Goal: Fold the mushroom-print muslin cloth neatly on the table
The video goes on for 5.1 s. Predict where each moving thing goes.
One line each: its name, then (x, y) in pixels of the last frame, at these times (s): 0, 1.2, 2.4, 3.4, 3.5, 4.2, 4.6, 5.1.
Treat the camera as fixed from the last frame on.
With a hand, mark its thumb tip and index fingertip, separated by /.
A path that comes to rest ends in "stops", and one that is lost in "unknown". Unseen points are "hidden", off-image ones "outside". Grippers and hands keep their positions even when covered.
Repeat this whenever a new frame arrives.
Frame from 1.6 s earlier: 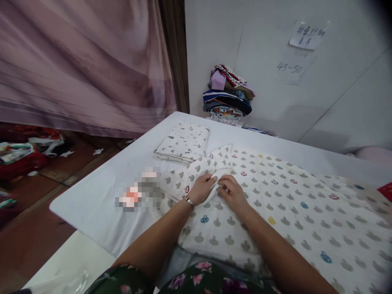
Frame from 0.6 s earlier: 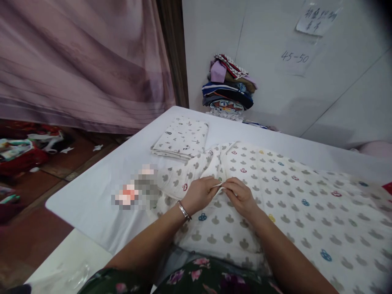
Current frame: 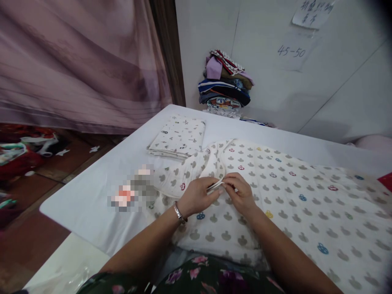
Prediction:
cream mushroom-print muslin cloth: (273, 208) (260, 205) (257, 199) (254, 212) (256, 216) (283, 240) (301, 228) (272, 229)
left hand: (220, 190)/(223, 187) (176, 157)/(178, 156) (170, 155)/(170, 152) (161, 154)/(163, 152) (159, 154)/(161, 152) (217, 186)/(224, 176) (242, 200)/(244, 192) (234, 196)/(234, 191)
right hand: (226, 185)/(221, 184) (230, 149)/(227, 143) (234, 144)/(230, 145) (271, 157)/(264, 152) (275, 162)/(268, 158) (263, 197)/(255, 196) (251, 201)/(243, 194) (272, 196)/(266, 184)

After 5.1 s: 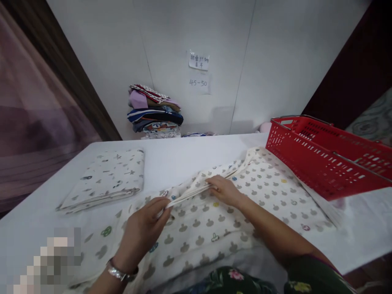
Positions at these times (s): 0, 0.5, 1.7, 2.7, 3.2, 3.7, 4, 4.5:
cream mushroom-print muslin cloth: (211, 219) (211, 218) (208, 217) (210, 228) (197, 225) (196, 221) (192, 216) (186, 230)
left hand: (171, 209)/(173, 205) (165, 209)/(165, 208) (166, 207)/(167, 212) (197, 210)/(199, 198) (170, 207)/(170, 206) (136, 197)/(135, 197) (127, 194)/(123, 197) (132, 209)/(128, 211)
right hand: (209, 192)/(202, 184) (236, 183)/(231, 180) (232, 176)/(226, 173) (201, 207)/(194, 208) (228, 211)/(226, 201) (244, 185)/(248, 182) (249, 162)/(252, 163) (268, 203)/(259, 197)

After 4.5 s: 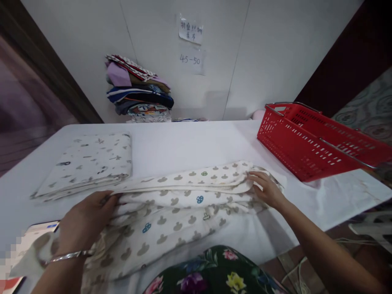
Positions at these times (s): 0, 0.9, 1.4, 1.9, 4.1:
cream mushroom-print muslin cloth: (178, 211) (178, 208) (177, 207) (176, 207) (204, 101)
right hand: (256, 185)/(248, 179) (241, 169)/(236, 167) (251, 189)/(246, 189) (246, 192)/(241, 192) (288, 99)/(281, 96)

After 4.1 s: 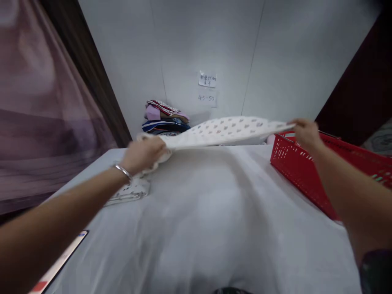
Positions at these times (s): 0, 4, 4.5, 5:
cream mushroom-print muslin cloth: (214, 133) (194, 206) (194, 201) (194, 200)
right hand: (293, 128)/(286, 126) (268, 181)/(268, 176) (285, 214)/(281, 212) (336, 241)/(333, 239)

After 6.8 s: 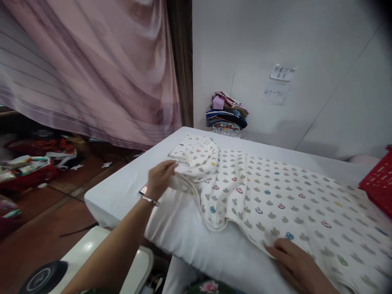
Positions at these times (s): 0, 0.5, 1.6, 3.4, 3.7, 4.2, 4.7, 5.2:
cream mushroom-print muslin cloth: (273, 200) (257, 192) (258, 189) (258, 189) (252, 186) (243, 180) (260, 177) (304, 201)
left hand: (175, 164)/(175, 163) (191, 152)/(200, 146) (202, 182)/(199, 181) (187, 153)/(184, 152) (174, 123)/(173, 123) (177, 111)/(172, 111) (216, 97)/(219, 98) (314, 123)/(313, 121)

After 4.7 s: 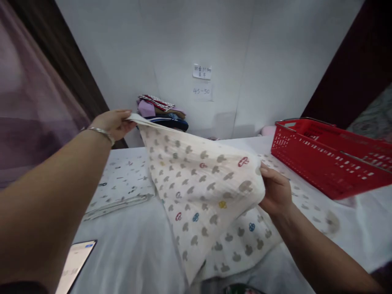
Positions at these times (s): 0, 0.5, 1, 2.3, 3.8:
cream mushroom-print muslin cloth: (211, 200) (252, 196) (259, 201) (269, 203) (252, 202)
left hand: (131, 114)/(135, 113) (237, 121)/(236, 119) (264, 149)/(261, 147) (248, 262)/(242, 249) (214, 266)/(212, 255)
right hand: (258, 173)/(246, 165) (329, 199)/(318, 195) (333, 216)/(329, 212) (349, 174)/(347, 167) (333, 228)/(335, 223)

